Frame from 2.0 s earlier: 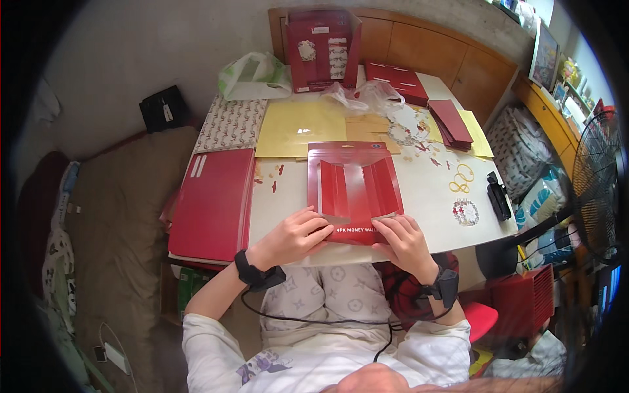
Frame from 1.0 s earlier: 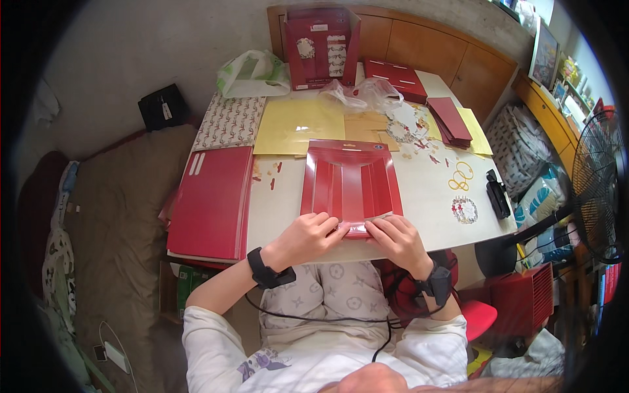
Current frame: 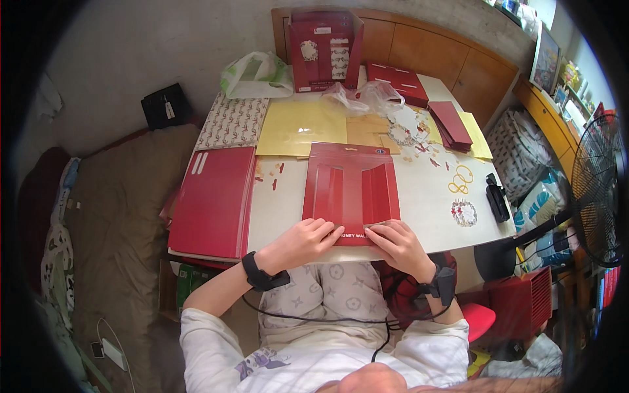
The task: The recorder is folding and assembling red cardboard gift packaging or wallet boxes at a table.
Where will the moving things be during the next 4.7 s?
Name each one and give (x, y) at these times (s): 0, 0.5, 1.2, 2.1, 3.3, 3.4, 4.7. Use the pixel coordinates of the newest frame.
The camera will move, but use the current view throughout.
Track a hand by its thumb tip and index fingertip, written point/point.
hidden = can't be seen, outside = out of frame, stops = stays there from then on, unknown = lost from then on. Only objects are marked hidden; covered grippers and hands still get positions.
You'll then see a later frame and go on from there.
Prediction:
red cardboard money wallet box: (352, 193) (352, 196) (351, 192) (350, 190) (350, 208) stops
left hand: (325, 244)/(342, 228) (314, 249)/(329, 235) (304, 239)/(317, 230) (319, 243)/(326, 223) (321, 265)/(324, 248) (322, 265)/(325, 248) (338, 267)/(340, 249)
right hand: (373, 247)/(368, 231) (376, 251)/(372, 235) (391, 242)/(385, 229) (381, 244)/(383, 226) (381, 261)/(378, 245) (381, 262)/(378, 245) (365, 266)/(362, 248)

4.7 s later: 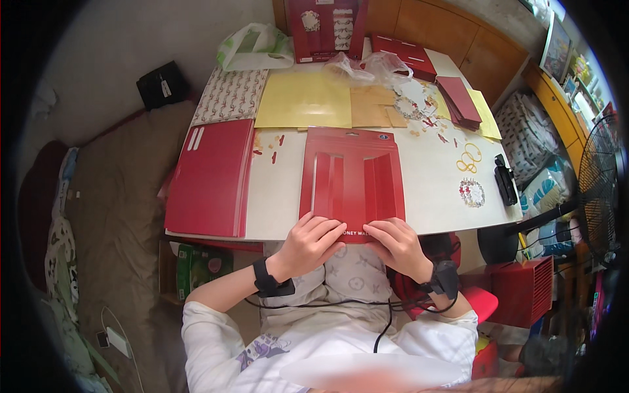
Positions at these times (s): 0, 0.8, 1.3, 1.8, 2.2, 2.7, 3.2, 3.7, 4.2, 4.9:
left hand: (341, 245)/(343, 226) (340, 244)/(343, 232) (326, 244)/(328, 228) (316, 242)/(319, 228) stops
right hand: (369, 244)/(366, 226) (370, 241)/(368, 229) (377, 243)/(376, 229) (380, 240)/(377, 231) (386, 240)/(385, 229) (391, 236)/(389, 228) stops

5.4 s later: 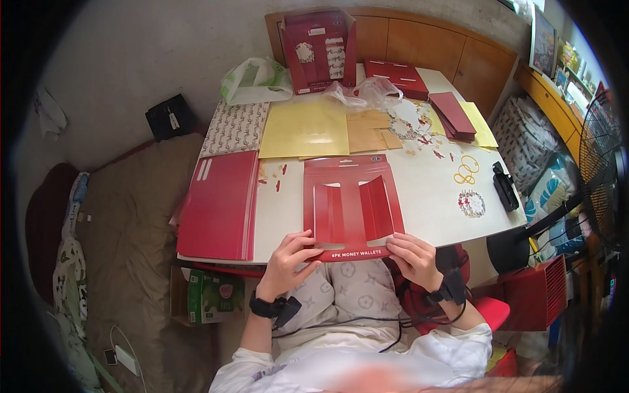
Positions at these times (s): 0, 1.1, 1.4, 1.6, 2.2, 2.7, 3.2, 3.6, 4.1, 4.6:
right hand: (391, 253)/(390, 244) (392, 253)/(390, 245) (391, 254)/(389, 246) (382, 259)/(381, 246) (368, 257)/(362, 246) (369, 259)/(365, 248) (358, 263)/(349, 252) (357, 262)/(348, 252) (349, 267)/(341, 256) (369, 260)/(361, 252)

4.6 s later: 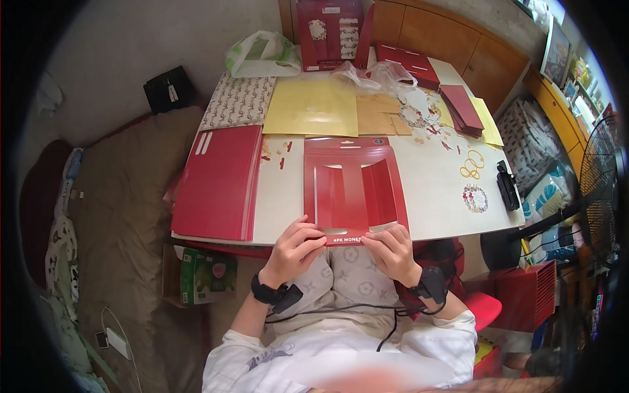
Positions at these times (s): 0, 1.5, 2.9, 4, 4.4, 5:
left hand: (322, 247)/(325, 241) (312, 247)/(313, 243) stops
right hand: (372, 247)/(365, 238) (389, 245)/(388, 238) (397, 244)/(400, 236) (396, 246)/(399, 236) unknown

